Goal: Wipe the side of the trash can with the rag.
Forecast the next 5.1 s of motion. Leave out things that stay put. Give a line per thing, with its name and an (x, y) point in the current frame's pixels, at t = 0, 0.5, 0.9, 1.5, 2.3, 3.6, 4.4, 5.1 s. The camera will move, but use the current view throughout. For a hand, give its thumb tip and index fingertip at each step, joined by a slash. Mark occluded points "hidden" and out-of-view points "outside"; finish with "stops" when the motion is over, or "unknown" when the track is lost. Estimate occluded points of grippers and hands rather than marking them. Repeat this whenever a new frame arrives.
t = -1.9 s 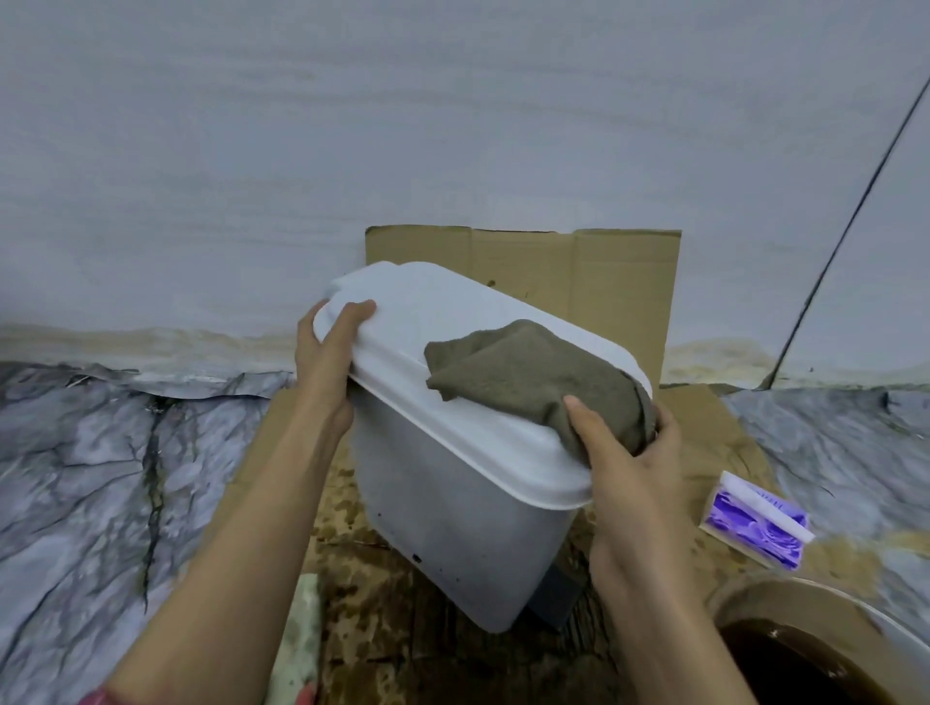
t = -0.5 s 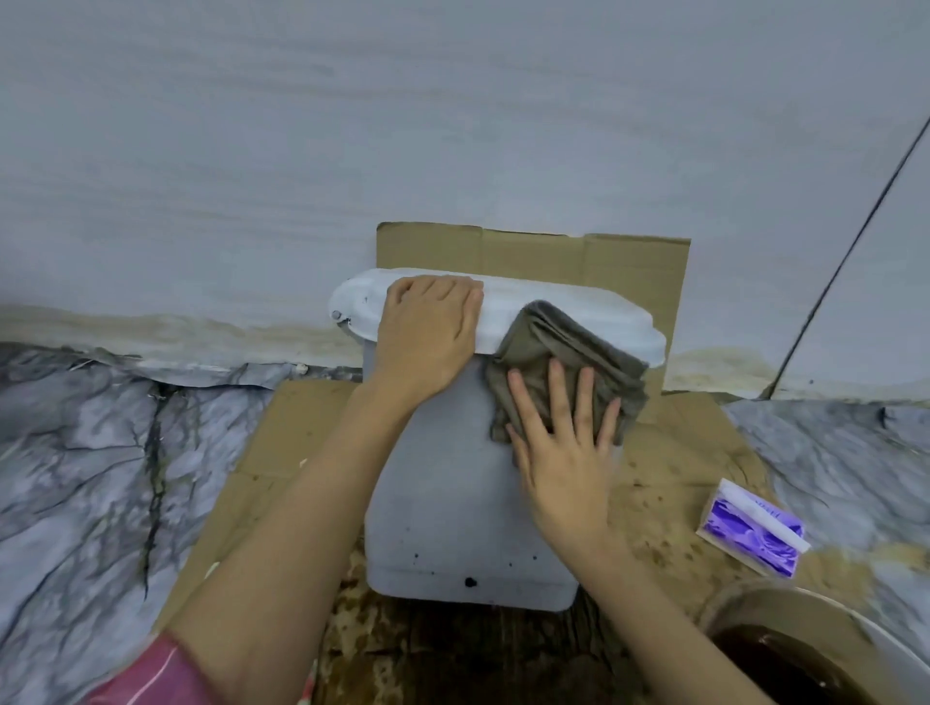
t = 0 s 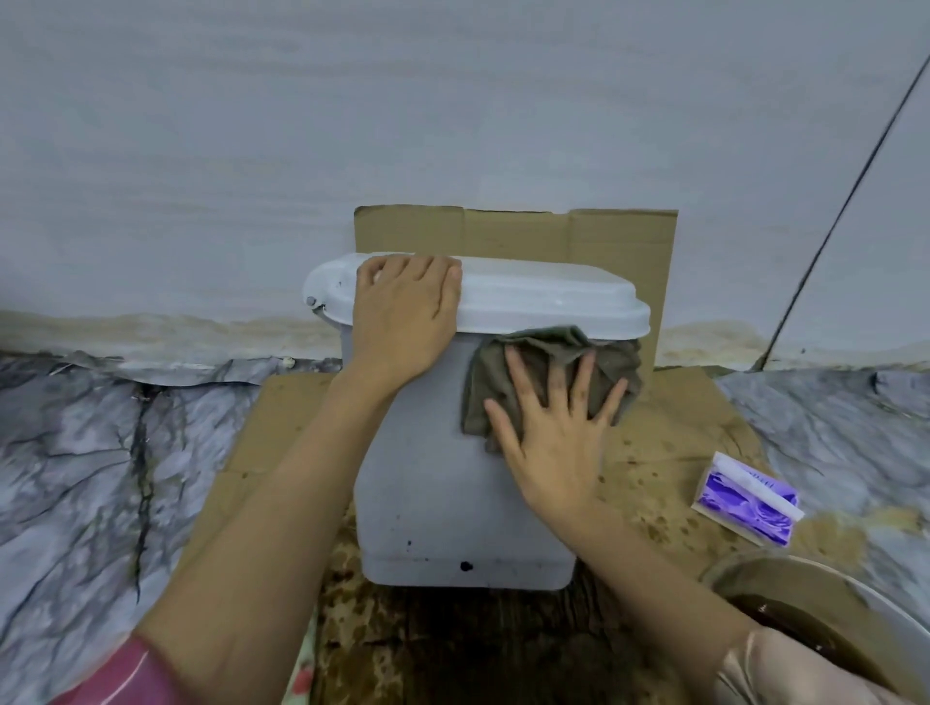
olive green rag: (549, 381) (557, 521) (525, 496) (561, 421) (557, 443) (424, 374) (374, 505) (412, 542)
left hand: (448, 272)/(451, 277) (441, 273)/(443, 279) (444, 269)/(442, 273) (442, 268)/(438, 270) (442, 266)/(437, 270) (378, 258)/(417, 254) (415, 288)/(421, 267) (410, 288)/(414, 264)
right hand: (500, 397)/(519, 348) (545, 556)/(538, 523) (483, 527)/(485, 478) (509, 436)/(538, 388) (510, 463)/(545, 412) (372, 432)/(384, 383) (382, 562)/(344, 524) (460, 600)/(393, 544)

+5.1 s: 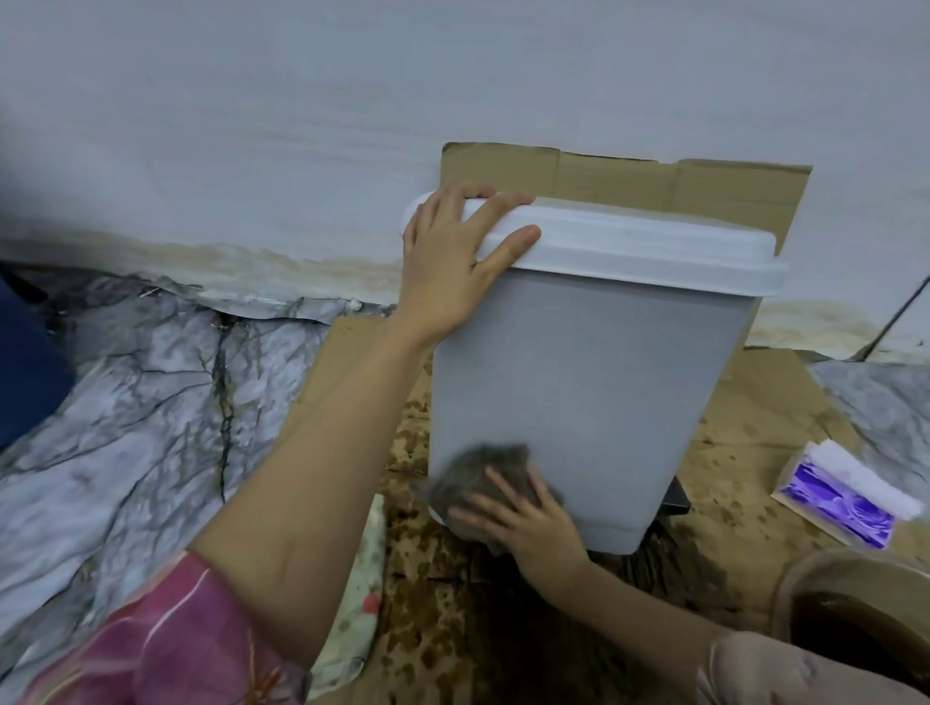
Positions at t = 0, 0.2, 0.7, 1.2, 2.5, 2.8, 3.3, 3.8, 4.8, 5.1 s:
gray trash can with white lid: (574, 369) (574, 368) (579, 368) (587, 363) (605, 364) (611, 370) (607, 368) (611, 367) (638, 366) (720, 348)
olive green rag: (480, 491) (512, 475) (456, 500) (564, 358) (617, 442) (548, 477) (612, 458) (677, 383) (629, 255) (649, 259)
left hand: (527, 225)/(530, 200) (527, 226)/(530, 199) (519, 224)/(524, 197) (521, 218)/(527, 196) (524, 217)/(525, 198) (520, 229)/(521, 204) (522, 225)/(523, 201) (527, 228)/(525, 205) (480, 306)/(512, 277) (458, 263)/(499, 270)
right hand: (521, 552)/(464, 490) (536, 530)/(487, 471) (482, 543)/(435, 518) (512, 413)/(512, 361) (547, 486)/(565, 424) (533, 562)/(519, 473) (537, 494)/(559, 429) (638, 391)/(683, 342) (581, 232)/(591, 183) (660, 275)/(687, 229)

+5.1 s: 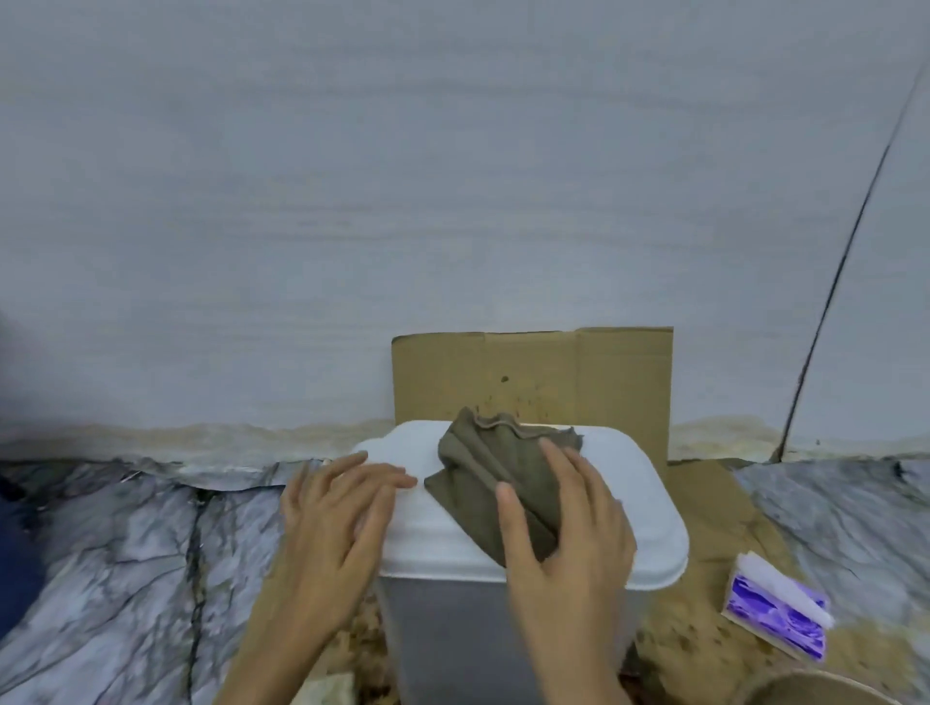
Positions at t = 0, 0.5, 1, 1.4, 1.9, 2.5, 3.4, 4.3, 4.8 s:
gray trash can with white lid: (509, 564) (529, 543) (491, 509) (511, 560) (532, 551) (532, 551) (530, 538) (532, 578) (531, 579)
olive green rag: (501, 477) (519, 492) (511, 409) (513, 452) (525, 465) (539, 322) (553, 528) (681, 626) (637, 585)
left hand: (382, 489)/(415, 482) (490, 418)/(487, 408) (428, 420)/(427, 405) (451, 488)/(424, 469) (484, 473)/(449, 500) (468, 283)/(482, 270) (473, 469)/(487, 434) (469, 493)/(501, 471) (470, 493)/(497, 472)
right hand: (501, 495)/(529, 447) (504, 534)/(574, 489) (570, 403)/(600, 357) (562, 443)/(575, 413) (546, 448)/(553, 460) (613, 295)/(594, 298) (515, 567)/(501, 506) (675, 657)/(672, 616) (644, 625)/(628, 586)

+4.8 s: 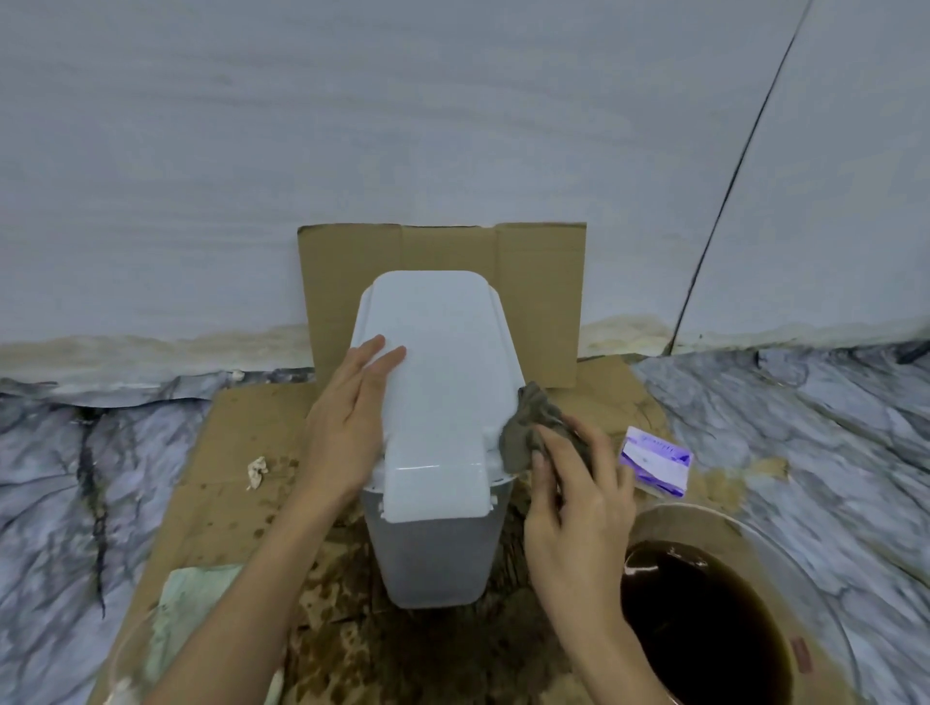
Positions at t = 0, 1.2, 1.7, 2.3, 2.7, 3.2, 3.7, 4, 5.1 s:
gray trash can with white lid: (439, 436) (438, 441) (431, 435) (415, 440) (428, 432) (431, 434) (435, 428) (430, 432) (440, 388)
olive green rag: (535, 432) (524, 449) (431, 463) (456, 425) (411, 448) (414, 508) (427, 475) (482, 365) (438, 392)
left hand: (378, 364)/(407, 346) (375, 365)/(406, 349) (366, 352)/(418, 344) (331, 366)/(416, 376) (332, 366)/(412, 371) (345, 365)/(402, 365) (341, 351)/(391, 340) (393, 409)/(411, 372) (396, 237)/(412, 242)
right hand: (539, 462)/(528, 434) (489, 462)/(499, 469) (403, 498)/(391, 470) (440, 429)/(445, 431) (360, 456)/(392, 455) (397, 540)/(402, 528) (410, 532)/(387, 474) (485, 387)/(483, 344) (417, 419)/(421, 377)

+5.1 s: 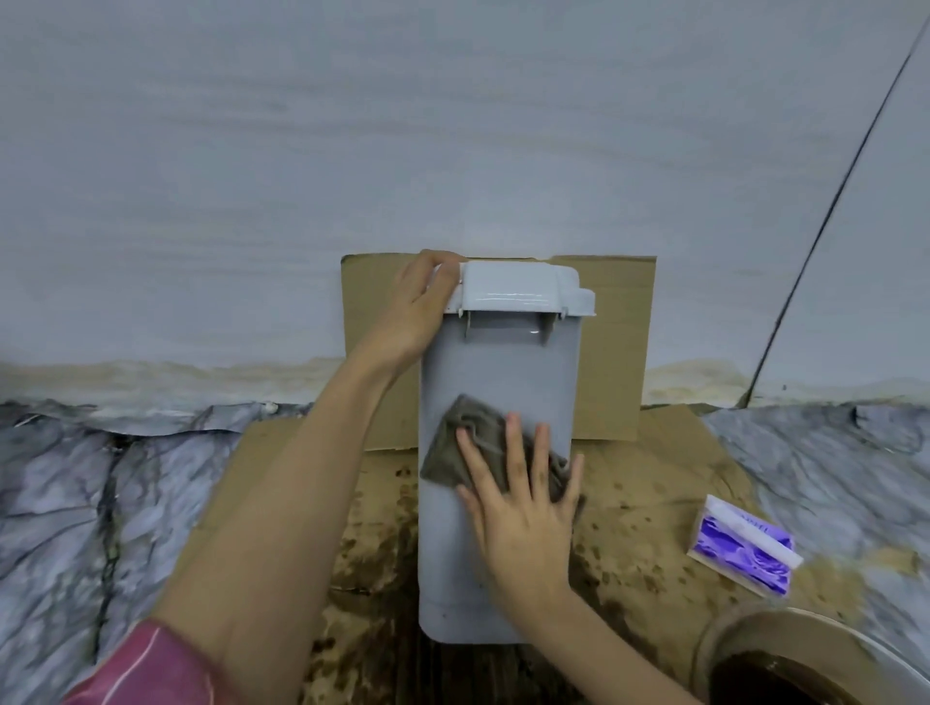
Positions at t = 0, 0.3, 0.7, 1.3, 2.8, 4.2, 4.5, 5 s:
olive green rag: (491, 451) (480, 377) (504, 368) (484, 371) (494, 384) (541, 364) (520, 595) (516, 350)
right hand: (464, 484)/(471, 431) (446, 405)/(459, 355) (473, 394)/(507, 341) (454, 388)/(466, 351) (507, 425)/(483, 367) (567, 405)/(540, 352) (520, 624)/(484, 599) (518, 385)/(506, 322)

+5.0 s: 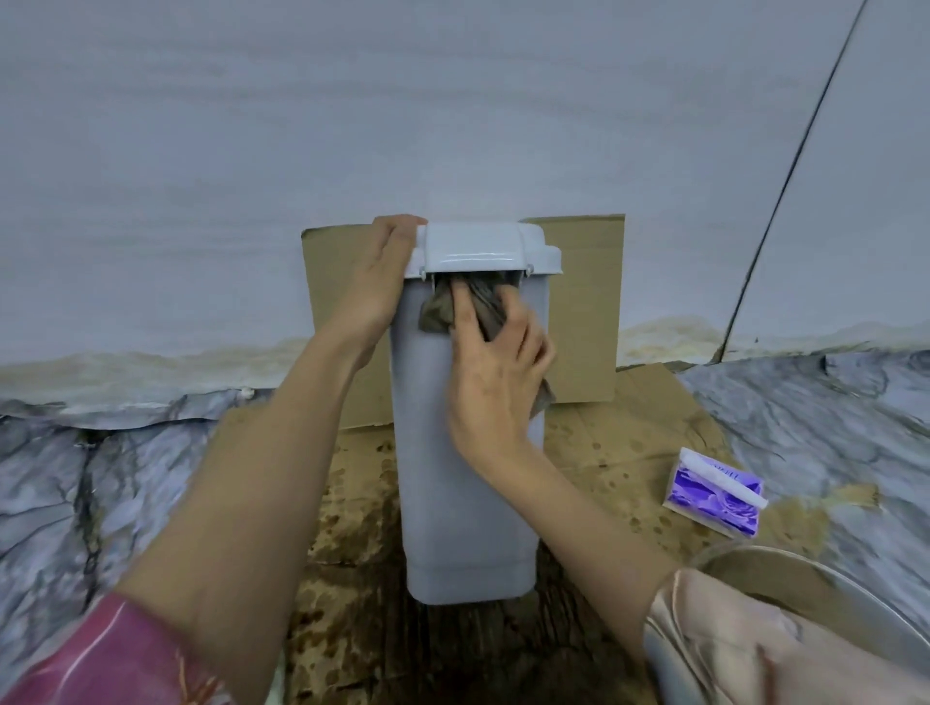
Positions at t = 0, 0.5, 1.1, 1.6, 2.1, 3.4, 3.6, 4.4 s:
gray trash can with white lid: (469, 410) (460, 417) (464, 409) (467, 404) (469, 402) (465, 414) (461, 418) (473, 502)
olive green rag: (477, 313) (534, 315) (526, 452) (463, 534) (479, 350) (524, 330) (525, 371) (558, 607)
left hand: (413, 225)/(430, 233) (400, 232)/(426, 237) (409, 234)/(426, 240) (414, 236)/(429, 243) (413, 233)/(427, 240) (404, 233)/(425, 236) (396, 238)/(424, 242) (388, 489)/(395, 424)
right hand: (480, 348)/(464, 285) (509, 331)/(545, 294) (515, 446)/(548, 413) (478, 566)/(436, 526) (466, 378)/(482, 332) (520, 355)/(533, 305) (511, 389)/(537, 341) (599, 544)/(567, 518)

